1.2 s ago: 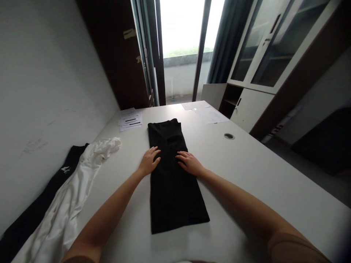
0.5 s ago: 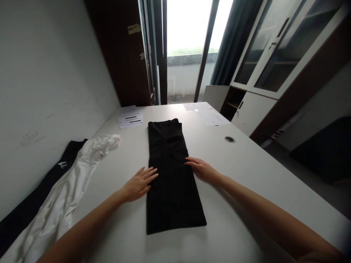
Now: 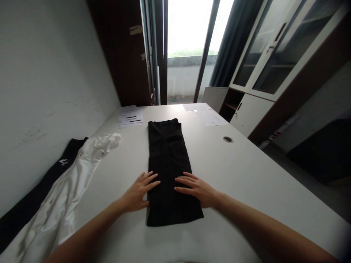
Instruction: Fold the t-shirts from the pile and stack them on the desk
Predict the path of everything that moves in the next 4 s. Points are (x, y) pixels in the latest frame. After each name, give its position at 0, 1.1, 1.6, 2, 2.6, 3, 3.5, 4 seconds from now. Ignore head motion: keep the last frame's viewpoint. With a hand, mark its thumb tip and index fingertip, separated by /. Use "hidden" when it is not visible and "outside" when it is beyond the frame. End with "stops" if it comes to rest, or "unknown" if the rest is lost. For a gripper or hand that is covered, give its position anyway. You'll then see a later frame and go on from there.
black t-shirt: (170, 168) (170, 196) (171, 177) (169, 167) stops
left hand: (148, 199)/(161, 182) (141, 238)/outside (149, 155)/(159, 160) (151, 141)/(159, 144) (155, 141)/(152, 137) (166, 151)/(167, 144) (174, 181)/(177, 168) (171, 162)/(170, 153)
right hand: (190, 204)/(175, 190) (194, 221)/(193, 239) (183, 151)/(179, 157) (177, 140)/(176, 144) (176, 140)/(178, 140) (175, 138)/(178, 140) (177, 138)/(179, 136) (174, 161)/(174, 152)

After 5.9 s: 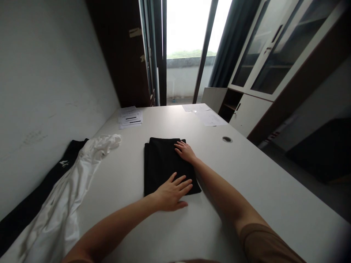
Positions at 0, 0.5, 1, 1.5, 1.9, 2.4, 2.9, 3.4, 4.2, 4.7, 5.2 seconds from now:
left hand: (188, 205)/(194, 186) (178, 193)/(182, 178) (171, 194)/(174, 177) (170, 194)/(174, 177) (156, 176)/(159, 165) (150, 170)/(150, 160) (152, 171)/(153, 162) (161, 186)/(167, 173) (172, 216)/(181, 194) stops
right hand: (176, 149)/(175, 144) (178, 150)/(176, 145) (180, 153)/(179, 145) (178, 158)/(176, 151) stops

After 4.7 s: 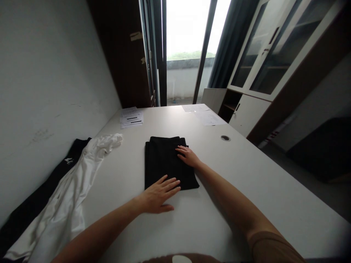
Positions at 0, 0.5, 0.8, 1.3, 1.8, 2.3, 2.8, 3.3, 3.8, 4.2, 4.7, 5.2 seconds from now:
left hand: (173, 210)/(182, 189) (174, 209)/(182, 187) (174, 208)/(182, 187) (168, 187)/(171, 172) (162, 178)/(162, 164) (158, 172)/(158, 163) (161, 177)/(162, 163) (163, 180)/(166, 166) (166, 187)/(172, 172) (169, 197)/(176, 180) (170, 199)/(178, 181) (170, 203)/(177, 183)

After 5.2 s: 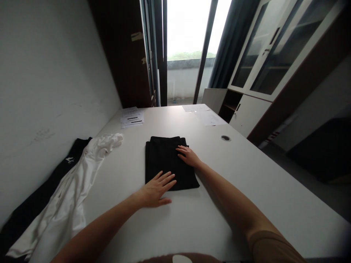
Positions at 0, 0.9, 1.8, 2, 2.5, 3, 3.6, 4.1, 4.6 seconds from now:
black t-shirt: (170, 162) (170, 162) (169, 163) (168, 163) (171, 162) (171, 162) (170, 161) (177, 158) (217, 145)
left hand: (170, 202)/(178, 183) (192, 206)/(196, 185) (155, 159)/(154, 152) (152, 157)/(150, 151) (152, 157)/(150, 151) (152, 157)/(150, 151) (152, 157)/(150, 151) stops
right hand: (179, 155)/(176, 150) (179, 154)/(176, 150) (179, 157)/(184, 154) (180, 156)/(183, 152) (184, 151)/(184, 147) (181, 157)/(185, 153) (184, 155)/(181, 143) (193, 150)/(187, 145) (233, 138)/(229, 136)

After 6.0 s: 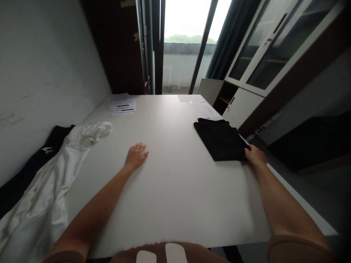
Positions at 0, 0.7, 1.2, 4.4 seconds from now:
white t-shirt: (58, 175) (58, 175) (61, 173) (139, 175)
left hand: (147, 152)/(146, 146) (140, 148)/(140, 144) (99, 142)/(99, 137) (135, 140)/(134, 140)
right hand: (246, 149)/(249, 147) (210, 150)/(212, 144) (207, 143)/(209, 138) (178, 128)/(173, 132)

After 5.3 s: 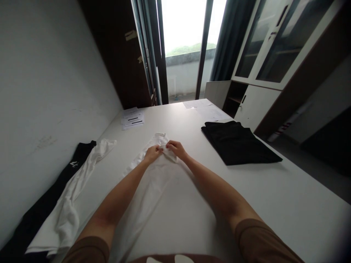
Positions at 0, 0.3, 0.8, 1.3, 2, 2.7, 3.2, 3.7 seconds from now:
white t-shirt: (148, 186) (147, 187) (134, 183) (130, 182) (132, 185) (117, 174) (133, 159) (140, 165)
left hand: (163, 150)/(162, 151) (151, 144)/(152, 145) (125, 140)/(127, 140) (122, 137)/(124, 138) unknown
right hand: (168, 146)/(168, 149) (162, 150)/(162, 146) (159, 157)/(162, 158) (160, 151)/(163, 153) (155, 146)/(155, 148) (161, 136)/(164, 137) (188, 123)/(193, 125) (191, 135)/(194, 136)

